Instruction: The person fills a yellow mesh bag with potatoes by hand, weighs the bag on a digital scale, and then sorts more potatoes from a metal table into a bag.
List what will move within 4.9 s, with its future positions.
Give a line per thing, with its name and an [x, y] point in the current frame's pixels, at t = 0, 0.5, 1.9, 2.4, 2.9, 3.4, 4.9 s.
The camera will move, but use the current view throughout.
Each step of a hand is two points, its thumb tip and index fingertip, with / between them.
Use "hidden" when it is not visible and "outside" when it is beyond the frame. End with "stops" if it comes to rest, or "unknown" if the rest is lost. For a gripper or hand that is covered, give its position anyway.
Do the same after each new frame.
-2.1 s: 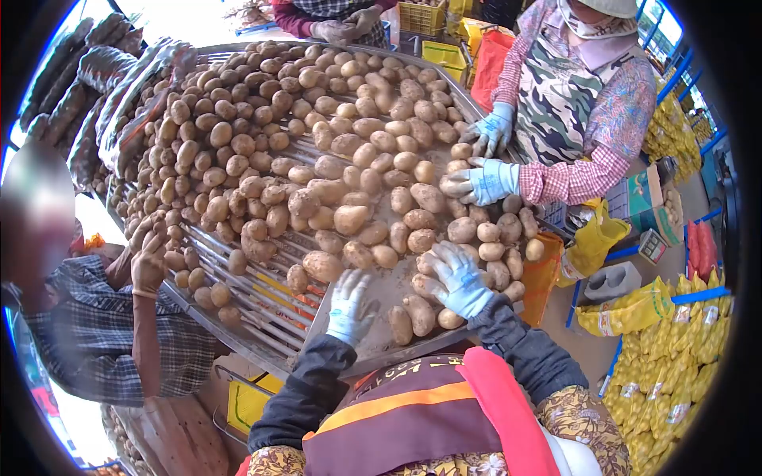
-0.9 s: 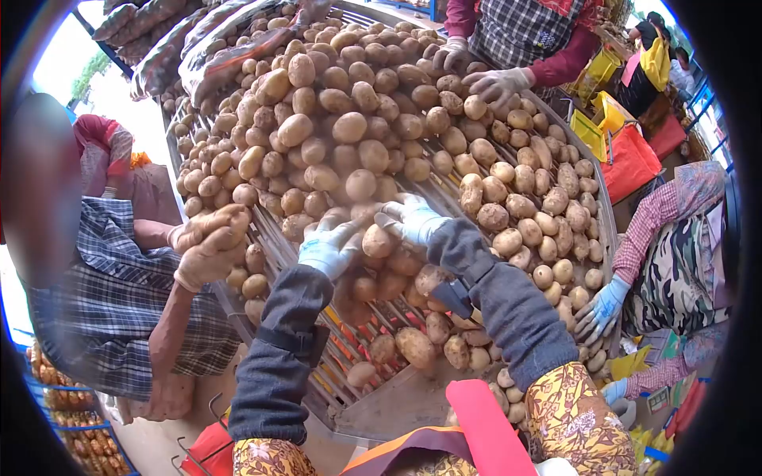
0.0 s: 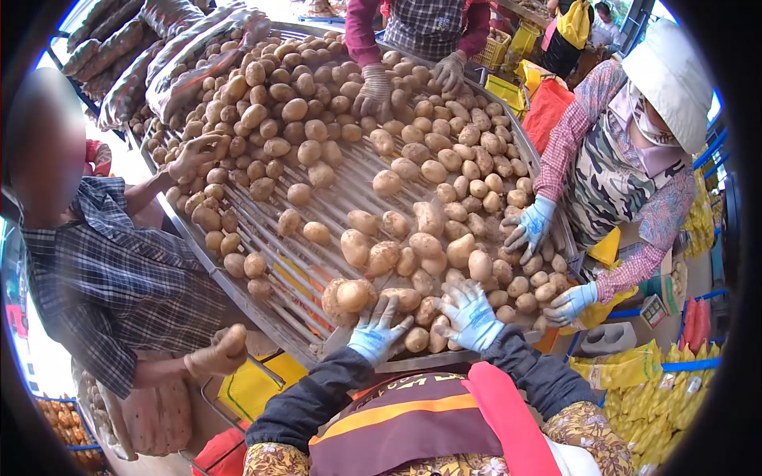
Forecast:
small pale potato: hidden [374, 314] hidden [340, 342] [327, 362] [285, 440] hidden
left hand: [402, 348]/[409, 318] [375, 333]/[357, 291] [331, 326]/[342, 318] [307, 332]/[334, 318] [313, 345]/[332, 334] [268, 445]/[270, 438] [338, 335]/[330, 315]
right hand: [437, 332]/[435, 304] [449, 307]/[450, 286] [426, 250]/[420, 238] [365, 297]/[363, 285] [324, 352]/[314, 336] [353, 326]/[329, 309] [343, 260]/[337, 244]

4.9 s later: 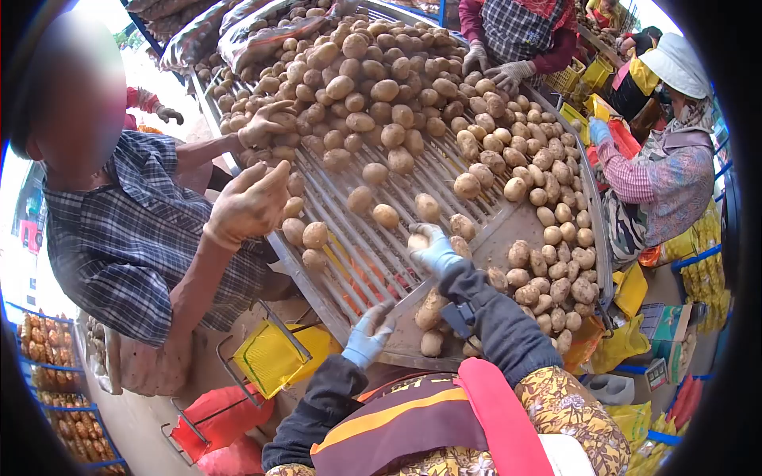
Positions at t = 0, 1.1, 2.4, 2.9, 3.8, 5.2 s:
large oval potato: hidden [446, 262] [449, 304] [491, 315] [502, 311] [497, 305]
left hand: [396, 322]/[390, 301] [257, 358]/[265, 348] [459, 316]/[439, 278] [493, 297]/[506, 301] [502, 279]/[503, 290] [485, 276]/[501, 288]
right hand: [414, 248]/[409, 231] [452, 254]/[444, 248] [450, 286]/[444, 281] [495, 290]/[493, 284] [514, 293]/[505, 291] [489, 315]/[501, 288]

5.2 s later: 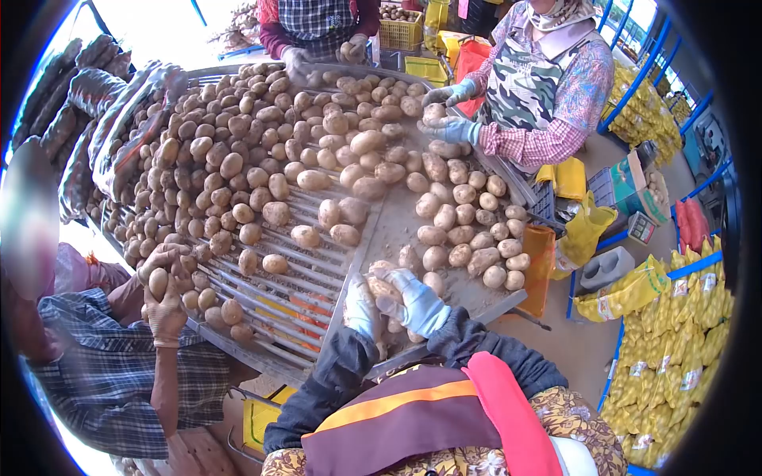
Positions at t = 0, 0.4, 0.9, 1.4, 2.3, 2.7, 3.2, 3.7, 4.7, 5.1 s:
large oval potato: [383, 286] [382, 295] [309, 358] hidden hidden hidden hidden hidden hidden hidden
left hand: [354, 268]/[383, 269] [348, 286]/[367, 270] [277, 340]/[301, 331] [253, 402]/[231, 402] [403, 326]/[402, 296] [367, 353]/[341, 316] [393, 321]/[375, 286] [391, 309]/[376, 280] [378, 309]/[368, 289] [379, 308]/[371, 294]
right hand: [375, 300]/[379, 270] [393, 273]/[382, 292] [359, 277]/[353, 261] [379, 323]/[360, 293] [469, 277]/[470, 255] [387, 310]/[377, 282] [475, 312]/[474, 289] [438, 309]/[444, 274] [406, 307]/[406, 287] [394, 306]/[396, 284]

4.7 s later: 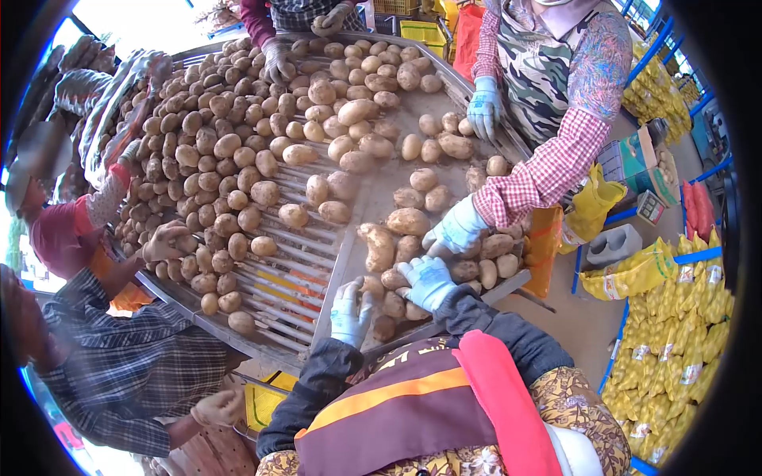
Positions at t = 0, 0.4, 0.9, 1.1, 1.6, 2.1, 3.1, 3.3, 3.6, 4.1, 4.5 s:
mottled brown potato: [394, 278] [379, 278] [353, 308] [350, 314] [351, 311] [317, 339] hidden hidden hidden hidden hidden
left hand: [369, 294]/[359, 273] [371, 292]/[364, 277] [332, 300]/[355, 293] [322, 314]/[346, 291] [335, 322]/[339, 296] [307, 344]/[309, 319] [241, 380]/[227, 369] [285, 338]/[273, 318] [245, 263]/[231, 241] [221, 166]/[207, 155] [238, 173]/[226, 158]
right hand: [400, 291]/[400, 268] [388, 290]/[390, 266] [364, 318]/[348, 290] [362, 305]/[354, 283] [353, 311]/[346, 290] [319, 339]/[309, 323] [327, 362]/[306, 348] [358, 342]/[340, 320] [382, 275]/[389, 258] [239, 158]/[247, 138] [249, 169]/[256, 152]

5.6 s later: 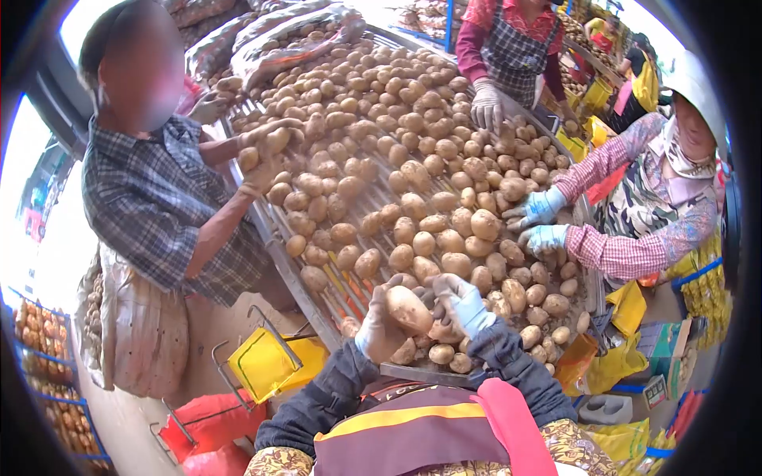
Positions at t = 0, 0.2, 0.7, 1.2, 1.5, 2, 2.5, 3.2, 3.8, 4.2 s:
long tan potato: [408, 309] [366, 319] [232, 408] hidden hidden hidden hidden hidden hidden hidden
left hand: [378, 290]/[407, 280] [339, 309]/[366, 298] [207, 401]/[215, 399] [283, 349]/[278, 329] [382, 363]/[386, 321] [397, 360]/[410, 318] [400, 344]/[394, 309] [388, 296]/[413, 303] [364, 323]/[378, 326] [373, 322]/[392, 314]
right hand: [434, 289]/[427, 287] [403, 309]/[402, 290] [394, 337]/[388, 306] [393, 338]/[390, 310] [416, 342]/[416, 315] [449, 350]/[466, 317] [454, 277]/[450, 274] [416, 319]/[414, 302] [443, 298]/[428, 294] [423, 296]/[420, 291]

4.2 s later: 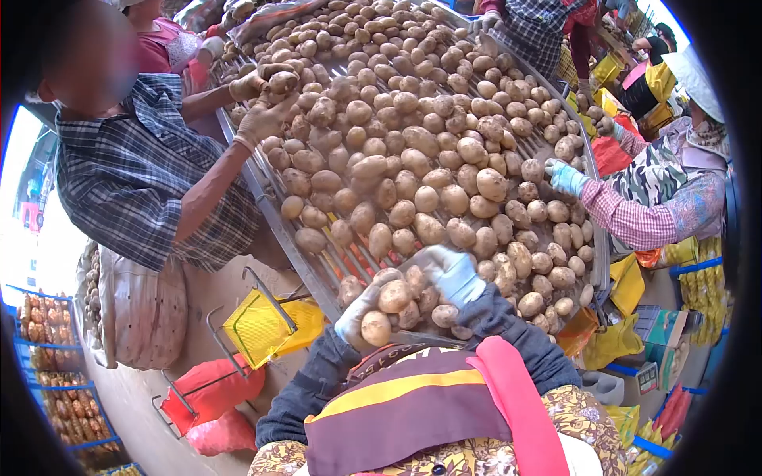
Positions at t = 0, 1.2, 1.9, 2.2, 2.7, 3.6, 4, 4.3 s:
round tan potato: [376, 328] [366, 282] [367, 290] [303, 312] hidden hidden hidden hidden
smooth tan potato: hidden hidden hidden [402, 309] [406, 298] [413, 280] [424, 286] [418, 283]
left hand: [371, 286]/[391, 276] [345, 260]/[380, 264] [343, 266]/[378, 267] [277, 298]/[303, 293] [361, 305]/[349, 274] [428, 293]/[412, 257] [421, 277]/[428, 269] [413, 264]/[429, 270]
right hand: [426, 257]/[423, 252] [395, 276]/[394, 269] [375, 300]/[374, 262] [436, 245]/[436, 239] [411, 314]/[394, 295] [434, 281]/[433, 266] [431, 284]/[425, 274] [451, 327]/[446, 295]

